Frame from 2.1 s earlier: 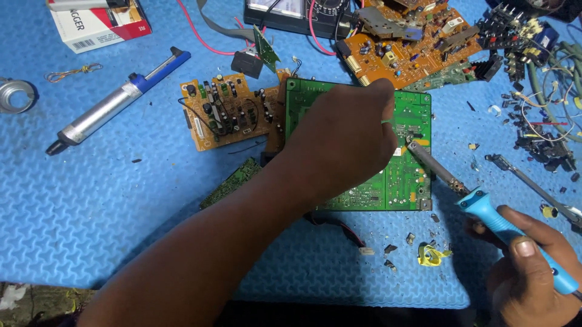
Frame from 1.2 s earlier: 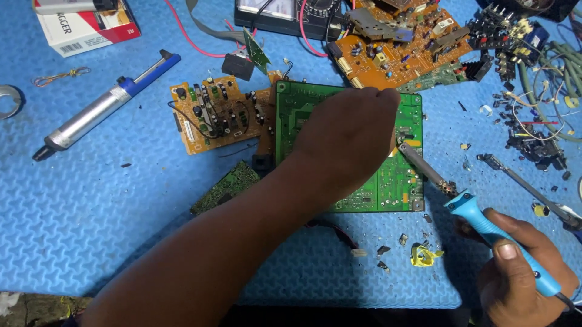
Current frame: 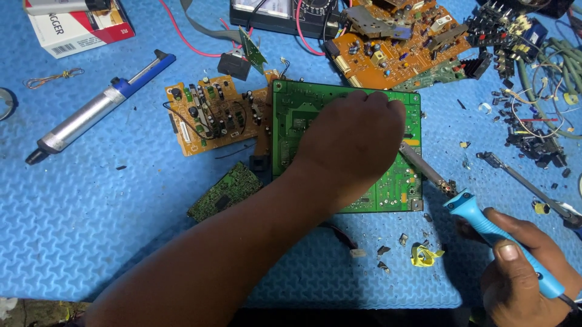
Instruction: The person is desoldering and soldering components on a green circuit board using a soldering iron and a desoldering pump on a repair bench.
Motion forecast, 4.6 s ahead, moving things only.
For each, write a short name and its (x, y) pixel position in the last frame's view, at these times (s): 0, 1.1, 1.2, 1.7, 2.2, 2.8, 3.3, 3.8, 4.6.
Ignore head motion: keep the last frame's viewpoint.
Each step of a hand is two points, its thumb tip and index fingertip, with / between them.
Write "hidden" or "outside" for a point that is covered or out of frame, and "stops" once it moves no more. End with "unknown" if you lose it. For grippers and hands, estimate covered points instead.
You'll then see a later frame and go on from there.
blue-handled soldering iron: (470, 210) (468, 211) (468, 211) (470, 210) (471, 210) (473, 211) (473, 212) (469, 211) (499, 216)
left hand: (378, 126)/(383, 132) (377, 130)/(386, 134) (378, 131)/(386, 135) (384, 131)/(391, 131) (383, 135)/(391, 139) (395, 135)/(397, 135) (389, 138)/(392, 144) (381, 136)/(387, 135) (361, 117)/(373, 115)
right hand: (503, 239)/(503, 213) (500, 239)/(499, 213) (501, 240)/(500, 212) (502, 237)/(500, 212) (503, 237)/(500, 211) (504, 239)/(497, 212) (502, 243)/(496, 214) (499, 243)/(493, 214) (561, 250)/(537, 221)

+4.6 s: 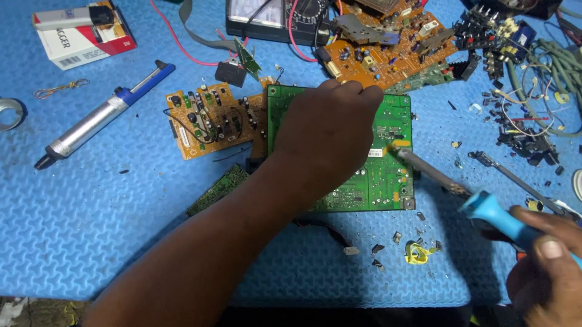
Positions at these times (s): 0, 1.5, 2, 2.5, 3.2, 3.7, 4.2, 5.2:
blue-handled soldering iron: (488, 211) (464, 204) (462, 203) (457, 205) (461, 207) (460, 206) stops
left hand: (352, 117)/(363, 115) (354, 132)/(359, 120) (351, 127)/(361, 119) (344, 121)/(356, 114) (354, 124)/(356, 126) stops
right hand: (547, 241)/(525, 214) (499, 227)/(496, 205) (496, 226)/(496, 204) (485, 232)/(484, 209) (493, 231)/(491, 208) (489, 230)/(491, 207) (498, 227)/(495, 204) (495, 226)/(486, 204)

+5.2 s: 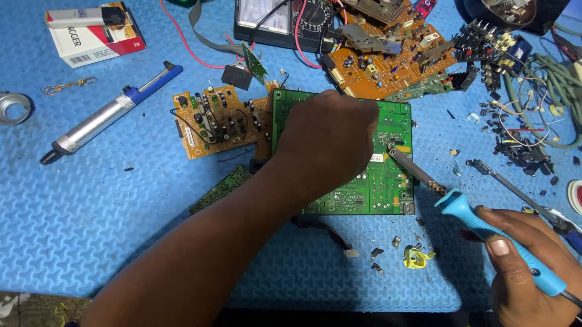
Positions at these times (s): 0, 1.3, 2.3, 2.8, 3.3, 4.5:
blue-handled soldering iron: (460, 208) (474, 207) (458, 209) (463, 208) (465, 207) (452, 214)
right hand: (494, 232)/(484, 210) (512, 231)/(504, 210) (489, 231)/(489, 211) (494, 229)/(496, 209) (498, 229)/(498, 207) (479, 238)/(479, 215)

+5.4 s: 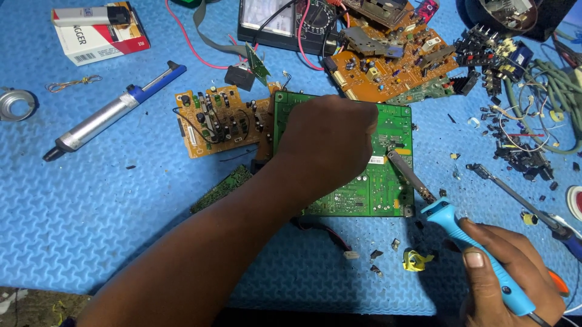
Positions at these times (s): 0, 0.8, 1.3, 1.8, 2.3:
silver and blue desoldering pump: (115, 109) (115, 109) (115, 109) (100, 112) (84, 43)
left hand: (358, 131)/(360, 137) (353, 90)/(365, 97) (175, 125)/(201, 124) (133, 125)/(113, 97) (126, 61)/(101, 9)
right hand: (469, 245)/(471, 222) (464, 244)/(466, 222) (465, 242)/(462, 219) (462, 239)/(459, 216) (469, 242)/(468, 220)

